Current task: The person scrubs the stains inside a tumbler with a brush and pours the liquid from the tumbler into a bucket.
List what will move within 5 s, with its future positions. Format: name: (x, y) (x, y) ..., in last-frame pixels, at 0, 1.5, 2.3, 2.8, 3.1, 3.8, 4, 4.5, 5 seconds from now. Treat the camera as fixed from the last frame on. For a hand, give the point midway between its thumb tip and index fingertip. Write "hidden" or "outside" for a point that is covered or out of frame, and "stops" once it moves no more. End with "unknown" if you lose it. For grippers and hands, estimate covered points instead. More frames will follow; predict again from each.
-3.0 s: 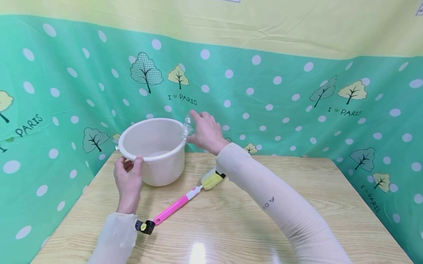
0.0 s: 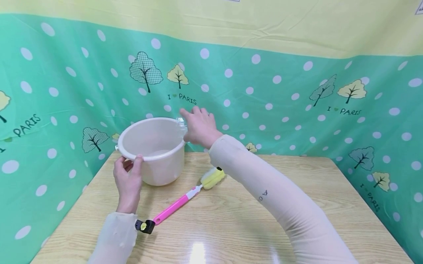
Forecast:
clear glass tumbler: (183, 127) (177, 129) (182, 125) (183, 124) (185, 124) (193, 130) (195, 131) (201, 135) (207, 135)
right hand: (178, 124) (174, 125) (178, 121) (181, 120) (185, 122) (190, 130) (193, 131) (198, 135) (205, 136)

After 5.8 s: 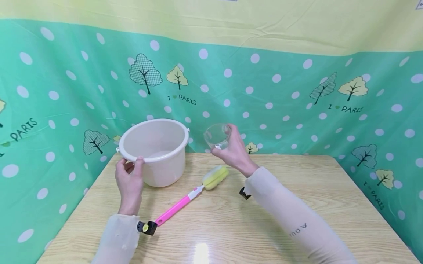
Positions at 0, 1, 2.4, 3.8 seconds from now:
clear glass tumbler: (217, 137) (229, 143) (243, 158) (245, 163)
right hand: (216, 138) (229, 144) (242, 155) (245, 160)

